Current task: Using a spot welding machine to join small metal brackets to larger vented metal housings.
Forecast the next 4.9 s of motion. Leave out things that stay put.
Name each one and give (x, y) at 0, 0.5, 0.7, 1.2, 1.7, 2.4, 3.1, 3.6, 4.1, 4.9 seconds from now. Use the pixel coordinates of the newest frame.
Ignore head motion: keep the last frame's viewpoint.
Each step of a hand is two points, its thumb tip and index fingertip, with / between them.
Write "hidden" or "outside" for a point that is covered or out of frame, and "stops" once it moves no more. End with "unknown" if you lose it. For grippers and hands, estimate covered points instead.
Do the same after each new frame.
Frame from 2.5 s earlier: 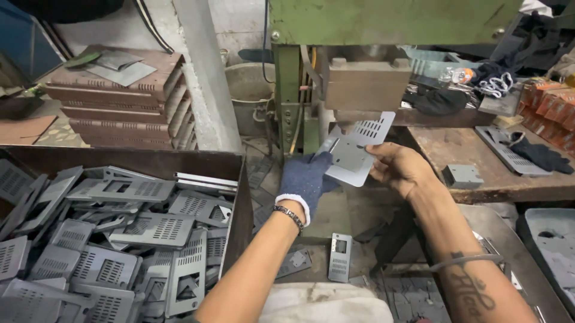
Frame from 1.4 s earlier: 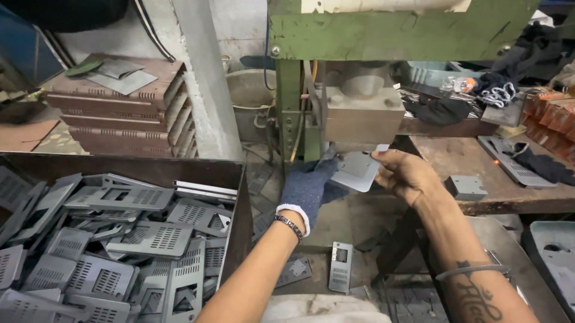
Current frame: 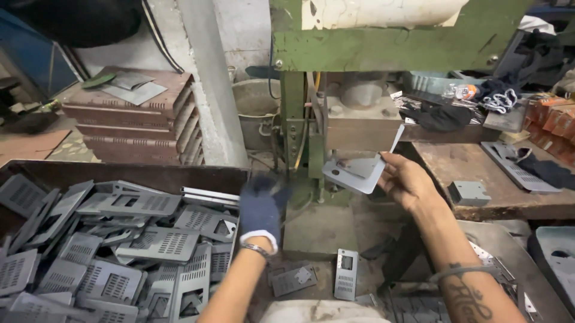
vented gray metal housing: (361, 165) (453, 226) hidden hidden hidden hidden hidden hidden hidden hidden
vented gray metal housing: (192, 279) (192, 279) (192, 279) (201, 264) (194, 265) (37, 266) (255, 235) (306, 222) (314, 218) (315, 196)
small metal hinge bracket: hidden hidden hidden hidden hidden hidden (453, 224) (332, 237) (334, 239) (339, 212)
left hand: (277, 187)/(270, 179) (201, 223)/(201, 218) (194, 263)/(178, 255) (203, 295)/(190, 287) (207, 274)/(195, 271) (168, 250)/(184, 223) (265, 225)/(268, 207) (308, 230)/(312, 215) (311, 226)/(311, 212) (306, 206)/(303, 188)
right hand: (386, 153)/(378, 152) (484, 270)/(481, 238) unknown

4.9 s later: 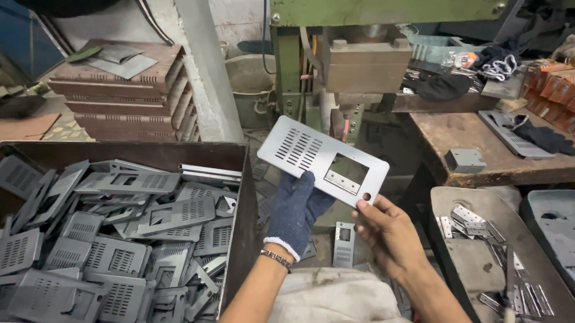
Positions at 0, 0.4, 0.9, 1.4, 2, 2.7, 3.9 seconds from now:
vented gray metal housing: (323, 161) (328, 155) (329, 118) (328, 126) (331, 120) (337, 132) (313, 122)
small metal hinge bracket: (342, 182) (349, 173) (347, 127) (347, 133) (344, 128) (354, 138) (329, 133)
left hand: (310, 177)/(305, 160) (314, 171)/(311, 157) (318, 123)/(321, 125) (315, 126)/(318, 128) (300, 118)/(304, 117) (304, 120)/(313, 123) (292, 114)/(295, 112)
right hand: (364, 203)/(359, 200) (370, 193)/(366, 187) (374, 137)/(377, 140) (372, 137)/(374, 141) (374, 140)/(376, 141) (384, 145)/(386, 149) (412, 162)/(408, 164)

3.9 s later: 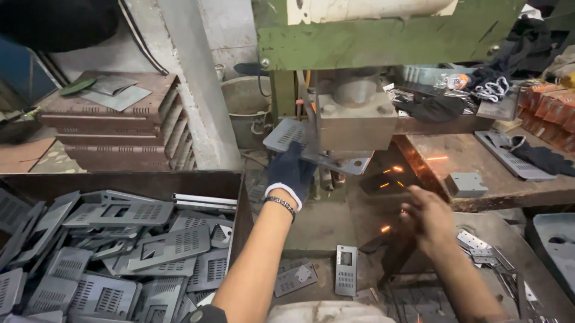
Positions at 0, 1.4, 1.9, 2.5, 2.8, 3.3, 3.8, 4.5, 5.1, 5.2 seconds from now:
vented gray metal housing: (314, 151) (332, 258) (354, 218) (360, 226) (360, 227) (362, 225) (363, 224) (364, 222) (369, 220) (373, 213)
small metal hinge bracket: (331, 161) (316, 273) (334, 225) (335, 231) (334, 231) (338, 228) (338, 228) (339, 226) (343, 222) (347, 216)
small gray metal door plate: hidden (377, 204) (352, 231) (351, 243) (350, 243) (353, 241) (354, 241) (354, 239) (359, 236) (364, 230)
left hand: (293, 143)/(296, 140) (303, 276)/(309, 266) (319, 244)/(329, 240) (327, 246)/(334, 238) (324, 244)/(332, 236) (328, 245)/(333, 236) (329, 244)/(334, 236) (329, 240)/(334, 232) (335, 237)/(340, 228) (339, 232)/(343, 222)
right hand: (416, 189)/(412, 190) (380, 222)/(395, 193) (363, 237)/(377, 209) (374, 238)/(372, 228) (371, 240)/(370, 229) (375, 239)/(374, 228) (377, 238)/(376, 229) (377, 237)/(376, 228) (383, 234)/(382, 225) (388, 227)/(388, 218)

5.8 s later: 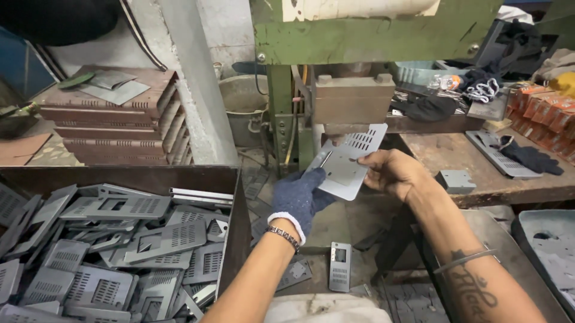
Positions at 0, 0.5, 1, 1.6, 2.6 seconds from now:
right hand: (363, 160)/(362, 157) (365, 158)/(364, 155) (365, 155)/(361, 152) (367, 154)/(367, 147) (372, 150)/(370, 143)

